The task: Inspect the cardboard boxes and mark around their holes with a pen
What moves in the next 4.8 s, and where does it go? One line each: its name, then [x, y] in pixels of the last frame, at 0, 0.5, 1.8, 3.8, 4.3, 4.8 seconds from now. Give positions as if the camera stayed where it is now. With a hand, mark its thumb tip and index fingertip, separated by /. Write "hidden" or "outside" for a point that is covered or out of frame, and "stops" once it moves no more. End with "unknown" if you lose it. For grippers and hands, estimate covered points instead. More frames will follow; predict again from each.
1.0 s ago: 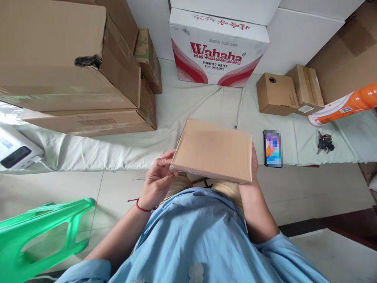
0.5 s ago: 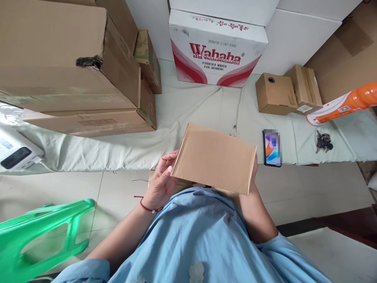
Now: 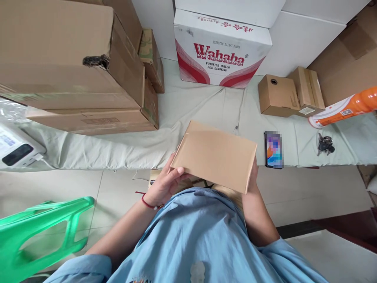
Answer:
cardboard box with torn corner hole: [214, 156] [222, 158] [195, 159] [200, 147] [199, 138] [212, 137]
left hand: [182, 167]/[187, 155] [208, 198]/[184, 150] [155, 161]/[168, 159] unknown
right hand: [253, 149]/[237, 148] [254, 153]/[246, 149] unknown

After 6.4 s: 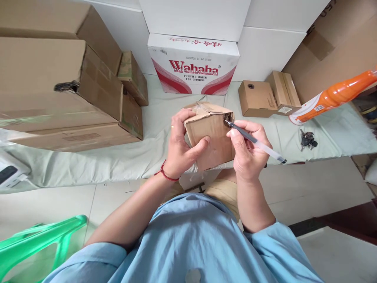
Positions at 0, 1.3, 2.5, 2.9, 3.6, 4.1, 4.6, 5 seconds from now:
cardboard box with torn corner hole: [209, 137] [208, 133] [209, 132] [209, 132] [208, 133] [208, 131] [208, 128] [207, 124]
black and clear pen: [256, 141] [255, 140] [258, 145] hidden hidden [239, 150] [234, 134] [234, 134]
black smartphone: [249, 150] [249, 150] [249, 150] [249, 150] [249, 150] [249, 150] [257, 143] [256, 148]
left hand: [210, 140]/[197, 115] [210, 142]/[200, 119] [210, 142]/[200, 119] [207, 140]/[196, 115] [208, 135]/[194, 110] [206, 132]/[193, 108] [206, 132]/[194, 107] [206, 125]/[194, 103]

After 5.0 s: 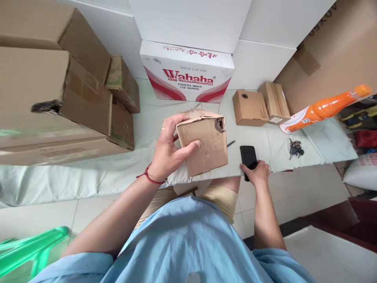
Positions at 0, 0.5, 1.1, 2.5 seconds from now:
cardboard box with torn corner hole: [203, 141] [204, 138] [199, 136] [167, 156]
black smartphone: [249, 160] [249, 152] [230, 145] [248, 157]
left hand: [201, 143]/[190, 120] [201, 137]/[190, 115] [202, 136]/[190, 114] [149, 186]/[143, 176]
right hand: [242, 165]/[256, 162] [234, 161]/[255, 151] [214, 159]/[245, 143] [188, 163]/[187, 156]

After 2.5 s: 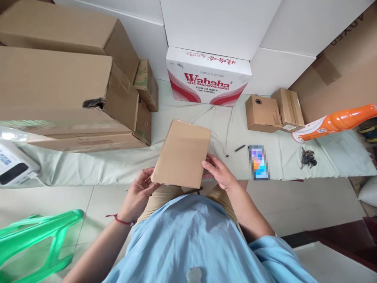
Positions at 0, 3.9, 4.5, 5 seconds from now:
cardboard box with torn corner hole: [183, 154] [104, 173] stops
narrow taped cardboard box with white label: [288, 108] [227, 166] [226, 161] [209, 176]
right hand: [201, 163]/[198, 156] [248, 187]/[229, 183] [239, 186]/[228, 171] [235, 195]/[224, 173]

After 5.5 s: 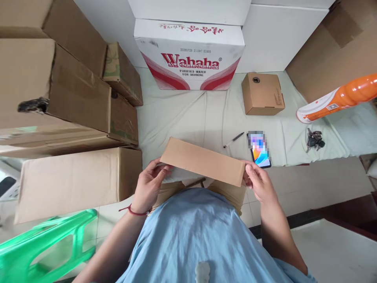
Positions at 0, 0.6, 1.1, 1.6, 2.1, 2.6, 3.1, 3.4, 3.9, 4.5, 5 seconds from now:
narrow taped cardboard box with white label: [203, 163] [188, 163] [195, 159] [202, 155] [197, 157] [199, 155] [207, 160] [212, 158] [205, 155] [200, 177] [190, 170]
left hand: [170, 166]/[168, 160] [144, 154]/[156, 153] [159, 160]/[162, 161] unknown
right hand: [245, 165]/[239, 161] [232, 165]/[240, 147] [238, 163]/[232, 156] [255, 163]/[241, 163] [239, 178]/[240, 158] [247, 165]/[237, 158] [240, 164]/[237, 162] [243, 166]/[244, 158] [242, 171]/[247, 156] [247, 183]/[248, 163] [228, 192]/[225, 172]

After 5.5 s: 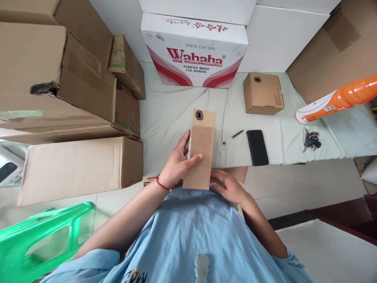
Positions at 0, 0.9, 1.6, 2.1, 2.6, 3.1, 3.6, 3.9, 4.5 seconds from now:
black and clear pen: [234, 136] [253, 130] [206, 116] [202, 116] stops
left hand: [203, 153]/[193, 128] [201, 155]/[201, 141] [199, 155]/[209, 152] stops
right hand: [211, 182]/[207, 175] [245, 129]/[249, 129] [204, 110]/[203, 117] [203, 112]/[200, 116] [202, 114]/[201, 119] [201, 112]/[203, 122] [203, 113]/[204, 124] [209, 112]/[207, 120] [207, 113]/[205, 118]

